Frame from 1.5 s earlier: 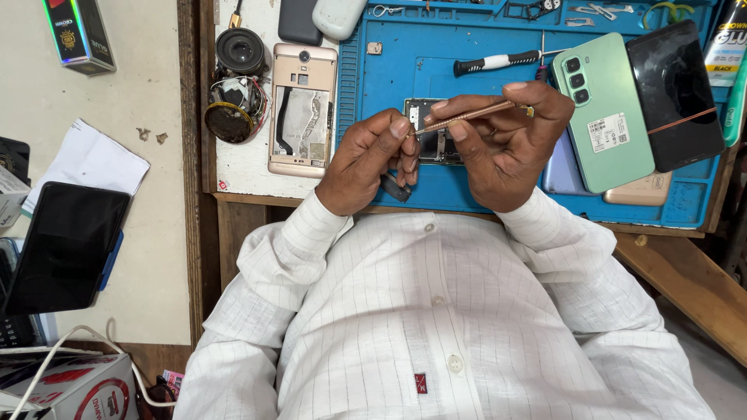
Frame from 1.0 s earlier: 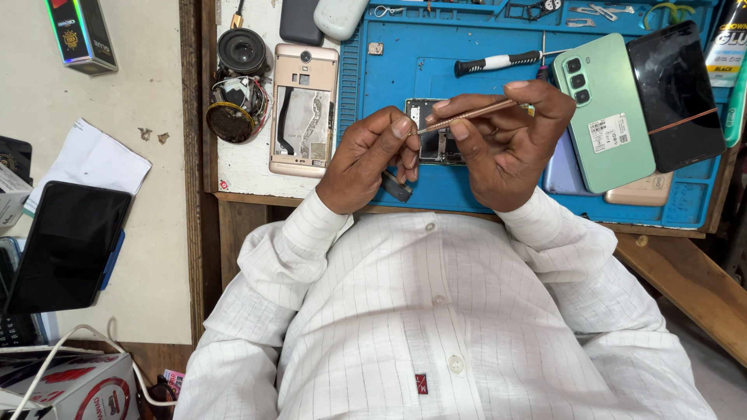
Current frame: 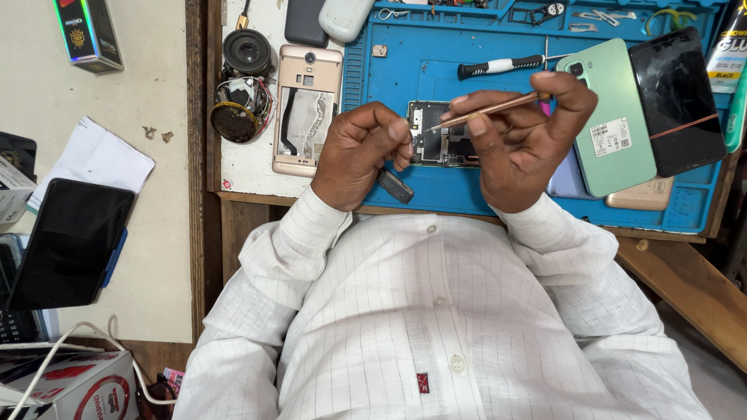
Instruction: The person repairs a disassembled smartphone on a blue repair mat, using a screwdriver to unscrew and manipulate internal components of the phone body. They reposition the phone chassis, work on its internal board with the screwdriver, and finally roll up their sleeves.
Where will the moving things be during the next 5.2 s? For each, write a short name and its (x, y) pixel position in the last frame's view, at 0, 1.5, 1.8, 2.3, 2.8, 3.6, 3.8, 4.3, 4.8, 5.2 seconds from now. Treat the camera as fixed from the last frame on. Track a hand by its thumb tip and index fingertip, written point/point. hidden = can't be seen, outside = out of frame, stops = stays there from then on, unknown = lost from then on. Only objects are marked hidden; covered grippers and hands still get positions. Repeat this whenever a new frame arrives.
copper precision screwdriver: (488, 111) (472, 105) (480, 89) (473, 87) (471, 84) (475, 84) (474, 90) (462, 109) (457, 118) (466, 111)
left hand: (399, 123)/(402, 139) (397, 112)/(413, 132) (404, 122)/(422, 109) (417, 136)/(421, 110) (405, 117)/(410, 113) (397, 113)/(392, 90) (393, 110)/(390, 89) (397, 118)/(396, 99) stops
right hand: (478, 118)/(533, 85) (457, 113)/(504, 80) (470, 94)/(518, 59) (469, 88)/(506, 44) (466, 88)/(502, 44) (468, 90)/(508, 44) (464, 100)/(505, 54) (450, 120)/(488, 86) (443, 125)/(481, 96) (452, 122)/(500, 72)

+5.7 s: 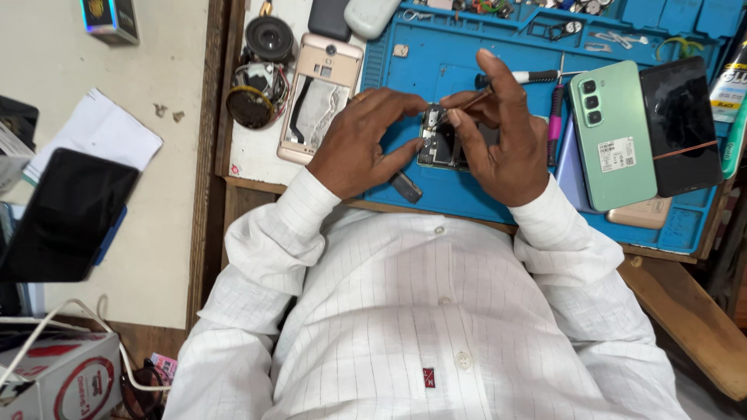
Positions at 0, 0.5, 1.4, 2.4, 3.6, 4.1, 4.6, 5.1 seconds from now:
copper precision screwdriver: (469, 102) (460, 106) (438, 112) (422, 108) (420, 113) (429, 107) stops
left hand: (416, 144)/(419, 103) (429, 166)/(430, 86) (427, 162)/(427, 84) (421, 165)/(426, 71) (421, 167)/(424, 71) (417, 168)/(420, 68) (420, 171)/(422, 68) (422, 173)/(422, 67)
right hand: (456, 111)/(487, 57) (447, 115)/(470, 64) (436, 124)/(439, 71) (420, 126)/(417, 83) (420, 127)/(415, 83) (425, 126)/(425, 69) (420, 121)/(423, 70) (418, 122)/(422, 73)

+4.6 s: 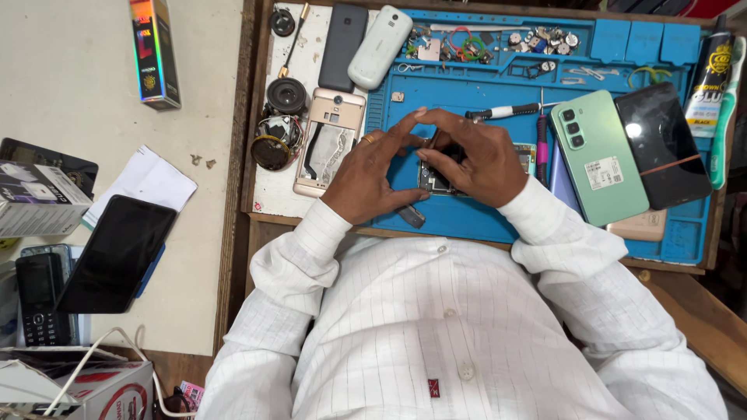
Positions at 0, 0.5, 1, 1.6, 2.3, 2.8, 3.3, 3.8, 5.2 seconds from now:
copper precision screwdriver: (431, 139) (428, 142) (435, 136) (435, 142) (428, 138) (449, 118) (466, 117) stops
left hand: (427, 201)/(420, 109) (429, 202)/(420, 108) (428, 201)/(419, 107) (430, 202)/(421, 110) (429, 202)/(419, 106) (432, 203)/(419, 103) (513, 212)/(521, 175) (487, 203)/(505, 208) (724, 298)/outside
right hand: (423, 156)/(421, 111) (421, 157)/(420, 113) (422, 154)/(423, 108) (428, 157)/(425, 114) (422, 157)/(423, 108) (427, 142)/(442, 75) (513, 51)/(516, 8) (400, 228)/(383, 220) unknown

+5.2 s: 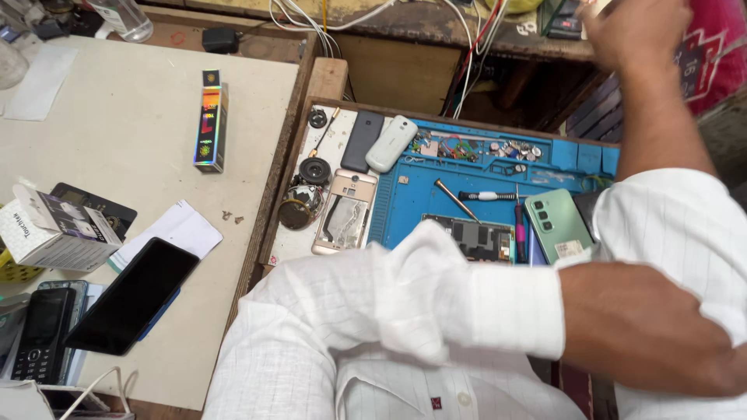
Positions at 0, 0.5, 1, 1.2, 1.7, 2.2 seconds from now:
left hand: (689, 375)/(710, 370) (632, 316)/(626, 297) (382, 72)/(399, 102) (422, 101)/(444, 119) (559, 319)/(564, 280) outside

